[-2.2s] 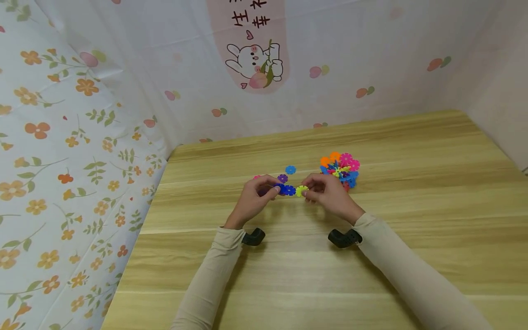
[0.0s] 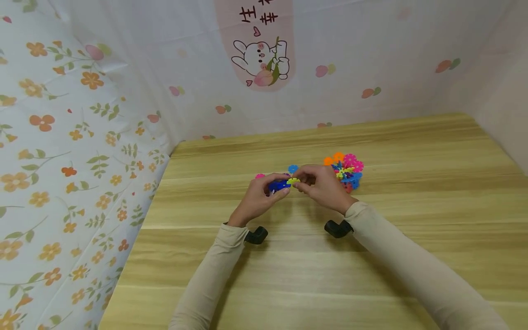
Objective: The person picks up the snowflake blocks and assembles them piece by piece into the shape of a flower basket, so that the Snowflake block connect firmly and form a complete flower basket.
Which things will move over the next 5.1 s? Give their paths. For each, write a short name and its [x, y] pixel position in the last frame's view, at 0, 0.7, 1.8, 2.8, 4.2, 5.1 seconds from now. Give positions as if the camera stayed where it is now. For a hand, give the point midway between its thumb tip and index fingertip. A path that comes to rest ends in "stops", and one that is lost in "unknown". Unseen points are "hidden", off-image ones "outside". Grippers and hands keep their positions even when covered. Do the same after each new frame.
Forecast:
curved chain of snowflake blocks (basket handle): [279, 186] [270, 182] [275, 184] [285, 187] [271, 182] [268, 186]
yellow-green snowflake block: [293, 182] [285, 179] [288, 180] [299, 186] [281, 175] [276, 181]
light blue snowflake block: [293, 169] [294, 172] [303, 190] [310, 190] [291, 178] [286, 185]
left hand: [293, 184] [283, 182] [286, 182] [298, 188] [284, 180] [282, 181]
right hand: [295, 184] [292, 178] [303, 195] [312, 189] [296, 176] [294, 185]

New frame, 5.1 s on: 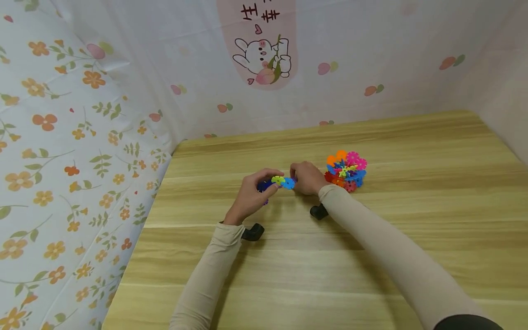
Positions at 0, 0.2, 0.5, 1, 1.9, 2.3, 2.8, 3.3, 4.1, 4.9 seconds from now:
curved chain of snowflake blocks (basket handle): [270, 184] [272, 185] [275, 187] [282, 189] [283, 188] [281, 186] [268, 180] [266, 175] [268, 179] [278, 183]
yellow-green snowflake block: [278, 180] [280, 181] [282, 182] [289, 185] [287, 185] [285, 181] [270, 176] [266, 172] [267, 177] [277, 181]
light blue snowflake block: [288, 183] [290, 185] [292, 186] [299, 190] [297, 188] [295, 184] [279, 177] [277, 171] [278, 177] [287, 180]
dark purple snowflake block: hidden [297, 191] [306, 197] [311, 192] [308, 191] [304, 185] [290, 177] [288, 171] [287, 174] [297, 179]
violet snowflake block: hidden hidden hidden hidden hidden hidden hidden [278, 183] [297, 188] [307, 183]
left hand: [284, 180] [288, 182] [294, 186] [301, 191] [302, 190] [299, 186] [283, 178] [280, 173] [286, 176] [296, 181]
right hand: [296, 183] [298, 190] [307, 198] [313, 194] [308, 193] [305, 188] [295, 186] [281, 184] [300, 186] [310, 180]

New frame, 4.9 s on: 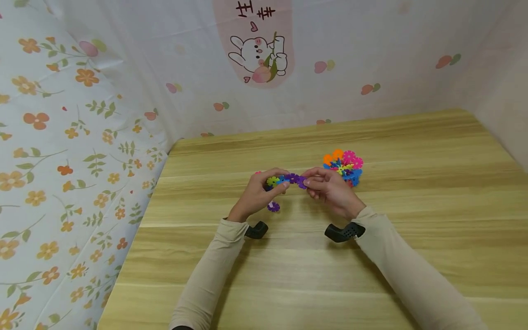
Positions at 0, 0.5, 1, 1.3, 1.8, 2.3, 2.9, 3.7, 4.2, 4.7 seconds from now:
curved chain of snowflake blocks (basket handle): [274, 182] [271, 182] [264, 178] [252, 171] [243, 167] [250, 171] [267, 176] [274, 182] stops
yellow-green snowflake block: [273, 181] [270, 181] [261, 178] [248, 171] [239, 167] [247, 171] [264, 176] [272, 181] stops
light blue snowflake block: [283, 179] [273, 174] [262, 170] [256, 167] [256, 167] [256, 167] [273, 172] hidden hidden [281, 176]
dark purple snowflake block: [293, 178] [290, 178] [280, 175] [269, 167] [260, 162] [268, 168] [284, 175] [292, 181] stops
violet snowflake block: [303, 182] [298, 184] [288, 180] [277, 172] [269, 167] [276, 171] [292, 179] [299, 185] stops
pink snowflake block: [258, 173] [258, 173] [258, 173] [258, 173] [258, 173] [279, 187] [305, 188] [311, 188] [310, 187] [307, 190]
left hand: [292, 180] [291, 178] [283, 175] [268, 168] [260, 162] [269, 167] [286, 175] [294, 179] stops
right hand: [306, 179] [303, 181] [293, 177] [284, 177] [264, 176] [282, 190] [305, 193] [309, 192] stops

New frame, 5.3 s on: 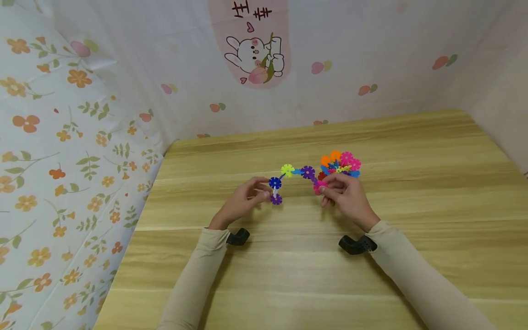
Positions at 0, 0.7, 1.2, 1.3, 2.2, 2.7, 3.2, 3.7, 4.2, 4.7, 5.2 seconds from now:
dark purple snowflake block: [308, 171] [308, 168] [304, 169] [303, 169] [296, 168] stops
violet snowflake block: [314, 180] [311, 177] [307, 178] [308, 178] [299, 175] stops
pink snowflake block: [319, 186] [314, 186] [311, 187] [310, 187] [301, 181] stops
multicolored snowflake block basket body: [340, 170] [340, 170] [340, 170] [340, 170] [340, 170] [340, 170] [340, 170] [340, 170] [340, 170] [341, 172] [331, 197]
left hand: [273, 187] [276, 195] [274, 194] [274, 194] [268, 190] [264, 188] [261, 180] [314, 172] [332, 168] [333, 169] [323, 192]
right hand: [322, 187] [318, 187] [314, 187] [313, 186] [304, 184] [304, 188] [320, 198] [361, 163] [354, 167] [353, 168] [344, 195]

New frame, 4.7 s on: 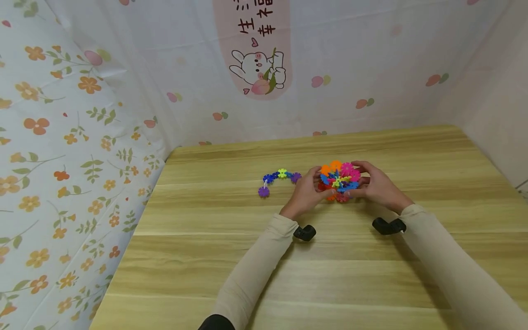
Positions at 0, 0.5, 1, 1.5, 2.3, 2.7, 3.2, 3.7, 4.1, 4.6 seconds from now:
curved chain of snowflake blocks (basket handle): [282, 174] [282, 174] [282, 174] [282, 174] [285, 170] [292, 166] [300, 177] [300, 182] stops
yellow-green snowflake block: [282, 173] [282, 173] [282, 173] [282, 173] [285, 169] [292, 164] [299, 176] stops
light blue snowflake block: [290, 175] [290, 175] [290, 175] [290, 175] [292, 170] [301, 167] [309, 180] stops
dark purple snowflake block: [295, 178] [295, 178] [295, 178] [295, 178] [299, 174] [310, 169] [318, 181] [320, 186] [315, 179] [316, 183]
violet snowflake block: [299, 184] [299, 184] [299, 184] [299, 184] [303, 180] [314, 177] [322, 187] [323, 192] [319, 185] [319, 188]
pink snowflake block: [301, 189] [301, 189] [301, 189] [301, 189] [306, 186] [319, 184] [325, 193] [326, 198] [323, 190] [322, 193]
multicolored snowflake block basket body: [339, 181] [329, 205] [307, 211] [300, 212] stops
left hand: [332, 178] [321, 200] [298, 208] [273, 197] [270, 191] [275, 193] [278, 201] stops
right hand: [351, 178] [342, 203] [322, 212] [324, 203] [311, 187] [324, 185] [330, 194] [331, 198] [327, 190] [326, 194]

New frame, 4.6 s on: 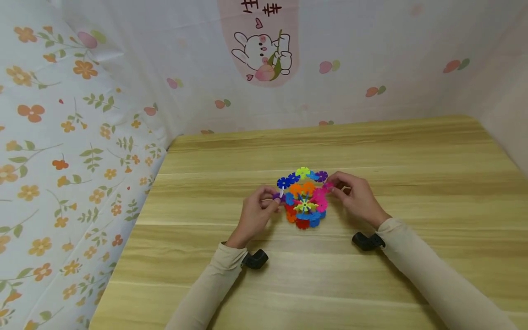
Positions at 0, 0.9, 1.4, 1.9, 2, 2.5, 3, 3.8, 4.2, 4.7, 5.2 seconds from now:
curved chain of snowflake blocks (basket handle): [303, 174] [297, 177] [294, 181] [297, 184] [296, 184] [298, 185] [298, 187] [298, 188] [296, 184] [296, 180] [297, 180]
yellow-green snowflake block: [303, 172] [297, 177] [293, 181] [296, 183] [296, 183] [298, 184] [298, 186] [298, 187] [295, 184] [297, 179] [297, 179]
light blue snowflake block: [313, 176] [307, 180] [304, 184] [306, 185] [306, 185] [309, 186] [308, 188] [309, 189] [306, 187] stops
dark purple snowflake block: [322, 176] [317, 182] [314, 185] [317, 186] [317, 187] [318, 188] [319, 191] [319, 191] [317, 188] stops
violet snowflake block: [325, 182] [320, 189] [318, 192] [320, 193] [320, 193] [322, 194] [321, 195] [323, 196] [320, 194] stops
pink snowflake block: [328, 187] [324, 194] stops
left hand: [281, 198] [274, 201] [272, 208] [274, 210] [274, 209] [276, 208] [278, 208] [279, 207] [277, 205] stops
right hand: [332, 188] [327, 195] [326, 198] [328, 198] [327, 198] [329, 200] [328, 200] [328, 200] [326, 203] [326, 200] [324, 198]

